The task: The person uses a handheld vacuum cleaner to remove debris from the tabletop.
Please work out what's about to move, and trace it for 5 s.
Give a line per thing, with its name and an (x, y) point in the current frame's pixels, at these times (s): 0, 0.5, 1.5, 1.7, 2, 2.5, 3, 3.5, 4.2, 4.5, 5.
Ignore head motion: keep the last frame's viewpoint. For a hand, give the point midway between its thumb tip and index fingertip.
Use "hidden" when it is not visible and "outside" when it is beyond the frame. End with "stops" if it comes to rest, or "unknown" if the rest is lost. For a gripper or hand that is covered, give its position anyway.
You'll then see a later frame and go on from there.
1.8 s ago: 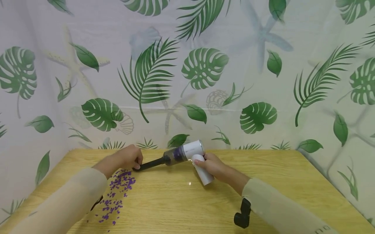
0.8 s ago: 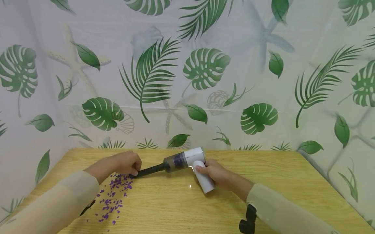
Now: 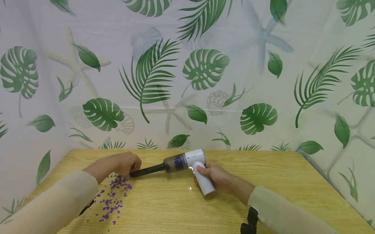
white handheld vacuum cleaner with black nozzle: (185, 162) (183, 155) (178, 157) (178, 159) (180, 160) (181, 165) (188, 162) (188, 157) (183, 158) (182, 161) (183, 165)
left hand: (143, 170) (145, 157) (141, 162) (141, 164) (142, 169) (142, 174) (151, 166) (156, 158) (150, 162) (147, 165) (146, 172)
right hand: (201, 164) (198, 160) (194, 162) (195, 162) (196, 164) (199, 168) (204, 167) (204, 162) (199, 165) (198, 167) (199, 171)

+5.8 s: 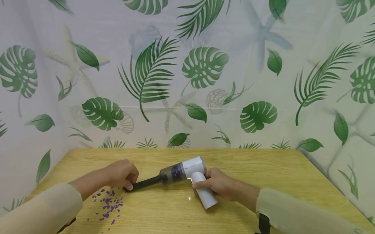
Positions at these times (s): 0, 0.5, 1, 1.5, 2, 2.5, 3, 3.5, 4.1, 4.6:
white handheld vacuum cleaner with black nozzle: (182, 172) (179, 177) (176, 185) (168, 194) (159, 192) (166, 182) (169, 170) (171, 159) (164, 159) (158, 163)
left hand: (143, 181) (139, 188) (133, 199) (121, 212) (116, 205) (129, 189) (137, 174) (144, 160) (135, 160) (126, 167)
right hand: (200, 180) (198, 187) (196, 195) (191, 203) (183, 199) (188, 187) (189, 177) (190, 166) (180, 165) (175, 169)

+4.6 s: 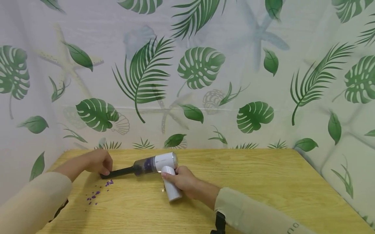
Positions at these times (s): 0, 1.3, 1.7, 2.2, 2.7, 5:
white handheld vacuum cleaner with black nozzle: (155, 164) (166, 161) (170, 159) (162, 162) (156, 171) (159, 195)
left hand: (122, 169) (131, 170) (135, 165) (127, 170) (116, 186) (119, 225)
right hand: (172, 170) (184, 164) (186, 164) (180, 167) (177, 174) (188, 198)

